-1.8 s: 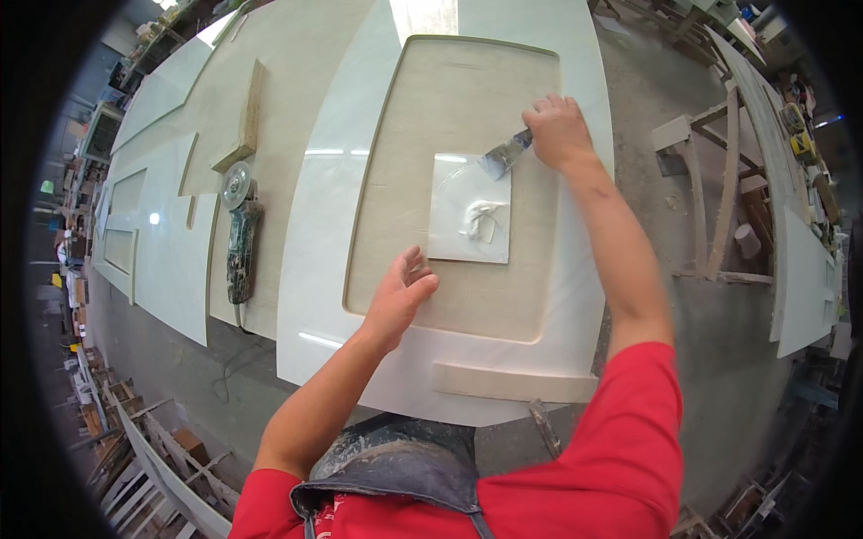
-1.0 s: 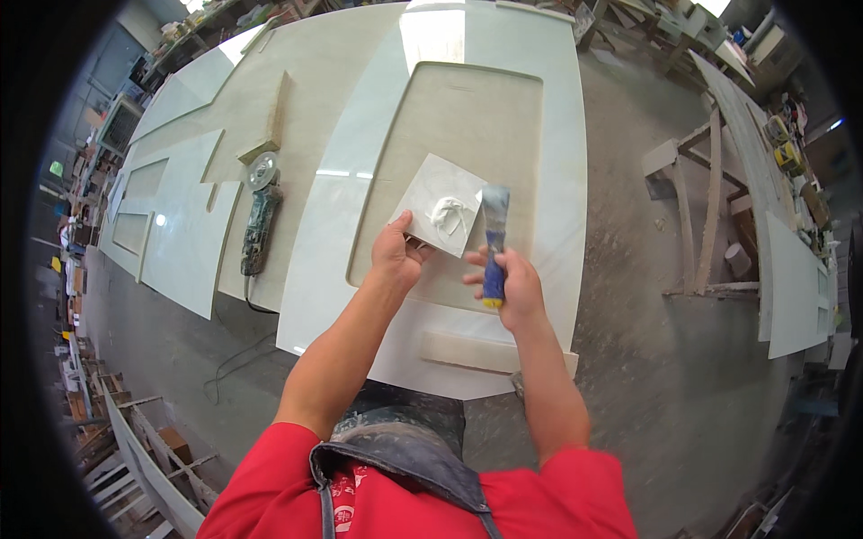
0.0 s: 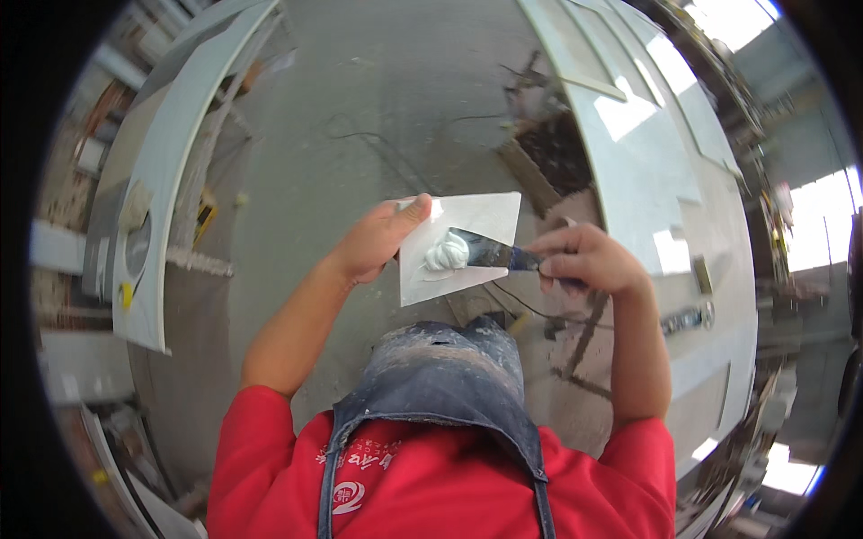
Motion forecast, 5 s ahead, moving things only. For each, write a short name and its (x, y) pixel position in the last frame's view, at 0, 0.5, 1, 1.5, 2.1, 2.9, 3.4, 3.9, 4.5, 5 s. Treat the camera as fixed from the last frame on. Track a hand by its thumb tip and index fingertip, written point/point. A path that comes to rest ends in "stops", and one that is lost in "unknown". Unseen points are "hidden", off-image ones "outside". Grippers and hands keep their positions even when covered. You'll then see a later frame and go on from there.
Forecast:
white tile with blob of paste: (456, 243) (296, 125) (210, 58) (207, 38) (200, 39) (204, 38) (214, 56) (219, 50) (218, 44) (201, 43)
blue-handled putty knife: (512, 257) (311, 81) (270, 64) (243, 41) (249, 17) (251, 18) (289, 10) (289, 16) (293, 16) (234, 35)
left hand: (423, 195)/(443, 216) (248, 152)/(274, 144) (192, 100)/(205, 88) (184, 70)/(200, 55) (179, 60)/(190, 52) (183, 55)/(193, 52) (192, 51)/(203, 54) (198, 43)/(210, 45) (196, 41)/(209, 39) (177, 59)/(189, 57)
right hand: (548, 269)/(523, 259) (346, 70)/(329, 79) (280, 52)/(277, 64) (253, 42)/(249, 36) (261, 14)/(255, 13) (259, 11)/(257, 12) (289, 11)/(291, 14) (286, 18)/(291, 19) (290, 17)/(296, 19) (243, 29)/(240, 29)

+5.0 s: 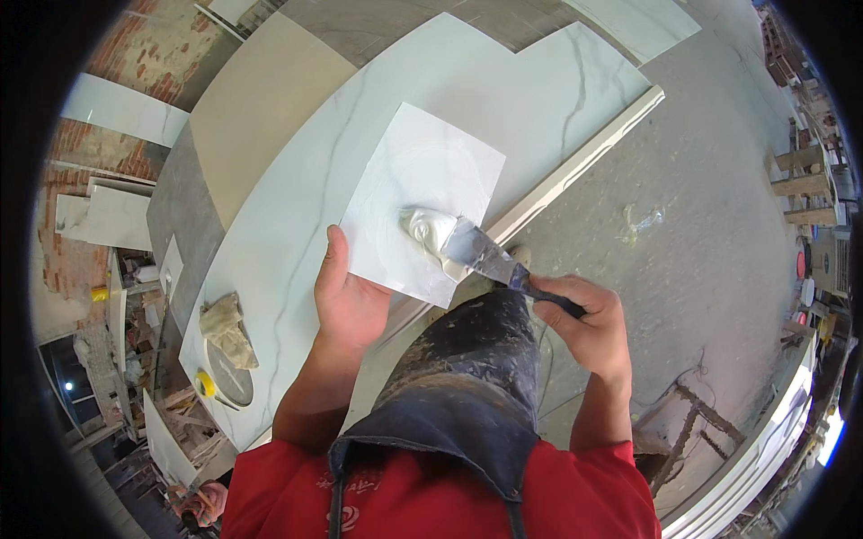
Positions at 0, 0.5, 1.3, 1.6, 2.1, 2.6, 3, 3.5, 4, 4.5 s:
white tile with blob of paste: (422, 205) (392, 211) (394, 214) (364, 247) (293, 298) (313, 285) (311, 281) (312, 307) (252, 370) (269, 353)
blue-handled putty knife: (515, 275) (615, 194) (585, 188) (500, 275) (415, 374) (553, 232) (533, 237) (497, 291) (325, 421) (471, 324)
left hand: (326, 228)/(374, 201) (306, 230)/(346, 204) (309, 229)/(350, 207) (276, 277)/(317, 245) (237, 334)/(263, 301) (241, 309)/(272, 283) (238, 308)/(272, 284) (239, 337)/(269, 310) (214, 390)/(235, 364) (218, 376)/(238, 354)
right hand: (539, 309)/(538, 281) (619, 211)/(610, 199) (577, 201)/(583, 198) (516, 309)/(519, 281) (438, 398)/(438, 379) (550, 246)/(552, 233) (524, 252)/(533, 243) (492, 318)/(498, 299) (345, 444)/(336, 429) (469, 341)/(473, 322)

